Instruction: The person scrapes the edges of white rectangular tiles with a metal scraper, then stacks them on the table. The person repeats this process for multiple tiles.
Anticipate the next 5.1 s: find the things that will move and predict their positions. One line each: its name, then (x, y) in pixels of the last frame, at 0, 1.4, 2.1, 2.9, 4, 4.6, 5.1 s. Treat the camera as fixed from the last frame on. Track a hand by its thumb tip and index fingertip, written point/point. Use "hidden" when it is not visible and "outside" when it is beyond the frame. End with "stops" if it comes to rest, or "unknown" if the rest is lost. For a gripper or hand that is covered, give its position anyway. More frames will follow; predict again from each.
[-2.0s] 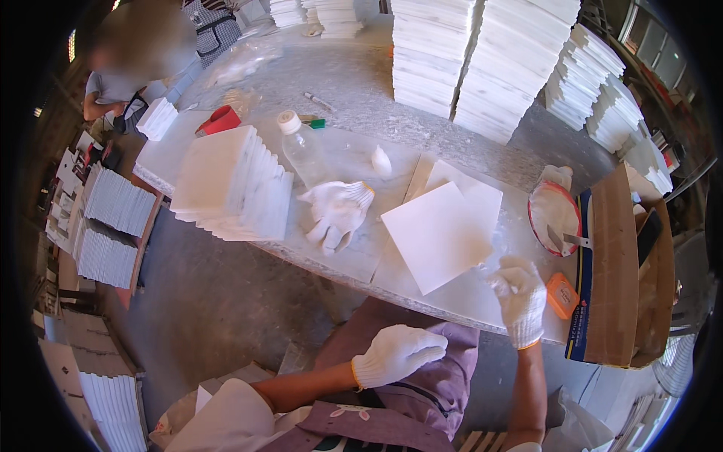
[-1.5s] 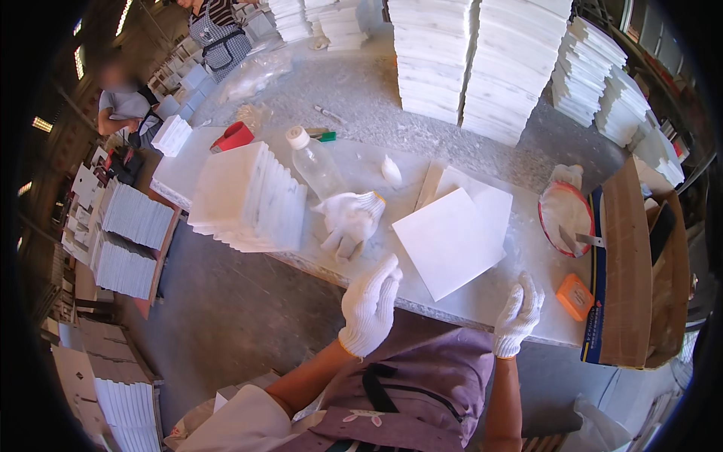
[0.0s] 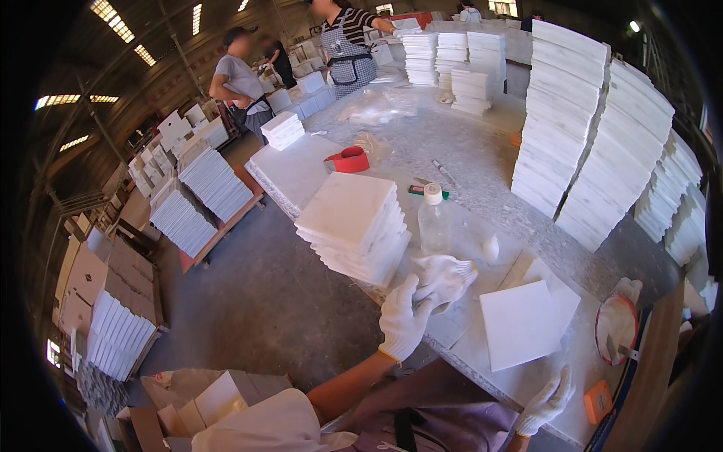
loose white knit glove: (445, 279) (471, 392) (475, 425) (475, 431) (501, 428) (552, 425) (551, 392)
clear plastic bottle with white cap: (434, 221) (434, 221) (472, 249) (534, 323) (490, 249) (428, 234) (428, 234)
left hand: (431, 300)/(415, 278) (436, 324)/(436, 283) (464, 266)/(462, 217) (509, 319)/(547, 302) (493, 279)/(479, 226) (441, 264)/(408, 228) (500, 378)/(532, 359)
right hand: (557, 378)/(569, 369) (490, 402)/(496, 392) (486, 426)/(493, 414) (482, 433)/(492, 419) (511, 433)/(521, 422) (571, 417)/(582, 404) (575, 375)/(583, 357)

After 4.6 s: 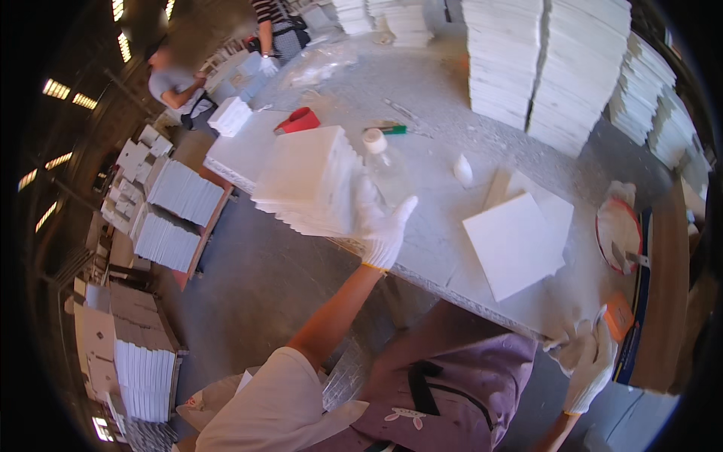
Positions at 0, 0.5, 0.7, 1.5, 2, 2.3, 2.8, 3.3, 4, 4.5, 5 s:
loose white knit glove: (576, 348) (565, 312) (555, 301) (549, 304) (553, 296) (553, 297) (551, 305) (558, 327) (546, 306) stops
left hand: (411, 201)/(367, 174) (508, 307)/(536, 280) (507, 289)/(536, 275) (514, 289)/(535, 280) (513, 288)/(539, 278) (513, 288)/(536, 277) (512, 286)/(536, 277) (497, 312)/(513, 284) (519, 295)/(535, 278) (527, 295)/(543, 278) (527, 296)/(542, 277)
right hand: (594, 336)/(603, 320) (586, 289)/(590, 268) (570, 280)/(571, 259) (558, 286)/(561, 258) (558, 275)/(563, 248) (555, 277)/(562, 251) (553, 301)/(558, 274) (578, 310)/(581, 290) (555, 286)/(560, 267) (565, 274)/(565, 254) (561, 275)/(564, 254)

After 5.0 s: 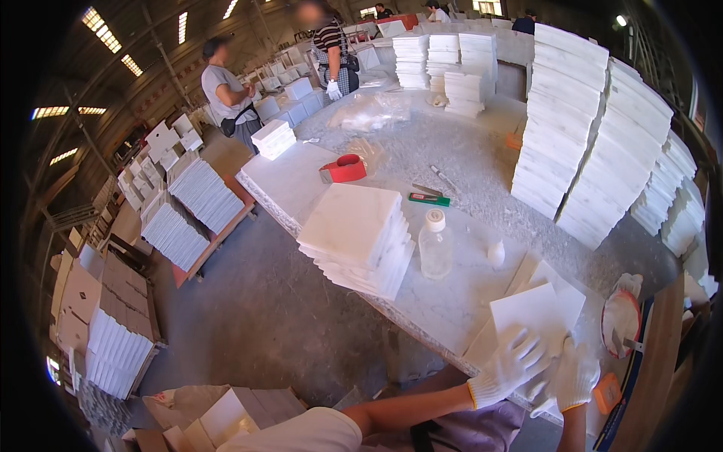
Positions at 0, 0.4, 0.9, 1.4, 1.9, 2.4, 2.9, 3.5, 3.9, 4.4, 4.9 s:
white square marble tile: (529, 321) (529, 321) (529, 321) (529, 321) (529, 321) (529, 321) (529, 321) (529, 321) (529, 326) (532, 322) (389, 232)
loose white knit glove: (544, 384) (542, 388) (547, 385) (549, 381) (545, 386) (547, 376) (544, 405) (538, 428) (496, 441) (492, 443) (488, 443)
left hand: (531, 373)/(548, 358) (530, 374)/(547, 360) (533, 372)/(550, 355) (533, 373)/(549, 358) (534, 377)/(548, 360) (529, 365)/(540, 354) (518, 365)/(544, 356) (477, 361)/(486, 346) (499, 344)/(499, 341) (520, 338)/(520, 331) (330, 242)/(346, 236)
right hand: (564, 358)/(571, 340) (566, 359)/(569, 344) (565, 360)/(573, 342) (566, 354)/(574, 337) (563, 361)/(570, 343) (557, 363)/(570, 335) (561, 384)/(561, 370) (552, 421)/(555, 403) (517, 437)/(521, 419) (515, 437)/(519, 415) (510, 434)/(511, 417)

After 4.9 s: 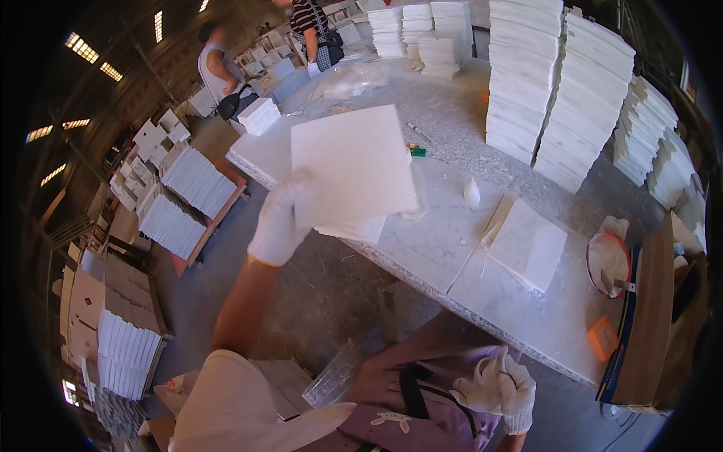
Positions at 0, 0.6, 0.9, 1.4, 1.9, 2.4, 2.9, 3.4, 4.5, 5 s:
white square marble tile: (352, 165) (315, 159) (317, 167) stops
loose white knit glove: (481, 388) (478, 386) (475, 376) (490, 364) (481, 380) (482, 383) (481, 382) (478, 381) (550, 323) (540, 186)
left hand: (302, 182)/(317, 177) (279, 152)/(283, 156) (296, 147)/(294, 128) (442, 269)/(462, 177) (317, 164)/(305, 77) (295, 126)/(290, 82) (312, 121)/(309, 84) (326, 120)/(324, 85) (475, 288)/(484, 266) (473, 285)/(482, 270)
right hand: (503, 377)/(501, 359) (498, 378)/(497, 359) (495, 369)/(495, 350) (495, 373)/(496, 354) (502, 374)/(503, 355) (500, 381)/(501, 362) (501, 378)/(505, 358) (499, 376)/(503, 355) (588, 315)/(598, 289) (559, 250)/(577, 233)

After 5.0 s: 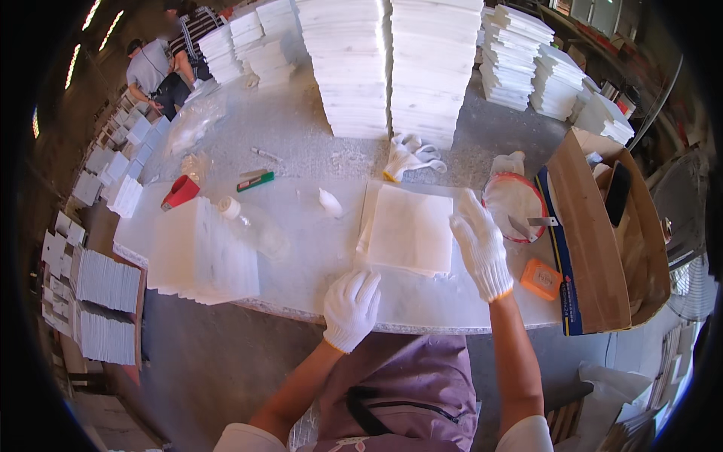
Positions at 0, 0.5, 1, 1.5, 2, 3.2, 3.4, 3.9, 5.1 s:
metal scraper blade: (520, 227) (520, 227) (520, 227) (520, 231) (509, 229) (434, 259) (434, 259) (433, 259) (462, 271)
left hand: (376, 291)/(377, 275) (372, 283)/(371, 264) (372, 276)/(368, 252) (370, 276)/(366, 254) (372, 277)/(367, 253) (376, 276)/(370, 252) (376, 276)/(370, 252) (376, 276)/(370, 252) (371, 275)/(365, 255)
right hand: (454, 222)/(470, 194) (500, 328)/(508, 303) (527, 241)/(537, 220) (533, 237)/(532, 228) (525, 237)/(521, 228) (453, 267)/(451, 256) (453, 267)/(452, 256) (456, 269)/(453, 258) (464, 301)/(460, 279)

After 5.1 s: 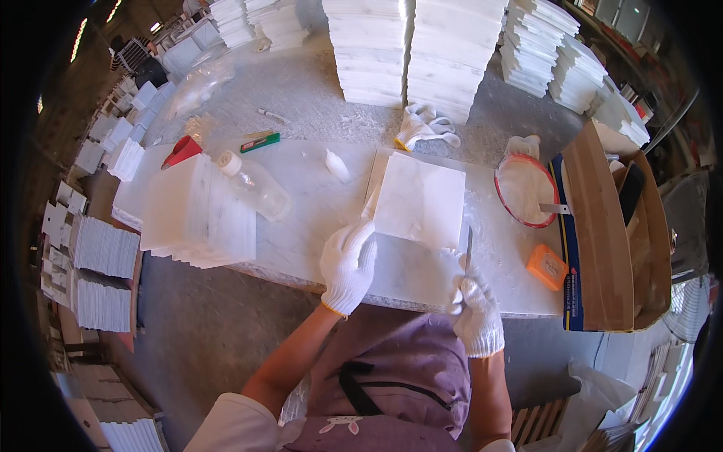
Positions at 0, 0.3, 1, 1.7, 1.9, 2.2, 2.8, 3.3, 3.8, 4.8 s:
metal scraper blade: (469, 249) (474, 294) (463, 305) (445, 247) (436, 243) (430, 237) (424, 238) stops
small white squeeze bottle: (337, 166) (337, 166) (324, 173) (335, 223) stops
left hand: (373, 245)/(368, 224) (352, 207)/(327, 183) (349, 176)/(332, 168) (354, 226)/(346, 219) stops
right hand: (469, 281)/(465, 258) (465, 319)/(458, 309) (460, 312)/(448, 303) (454, 264)/(452, 238) (443, 257)/(440, 234) (438, 251)/(435, 230) (434, 263)/(431, 240) (434, 250)/(429, 229) (437, 258)/(431, 239) (433, 258)/(427, 236)

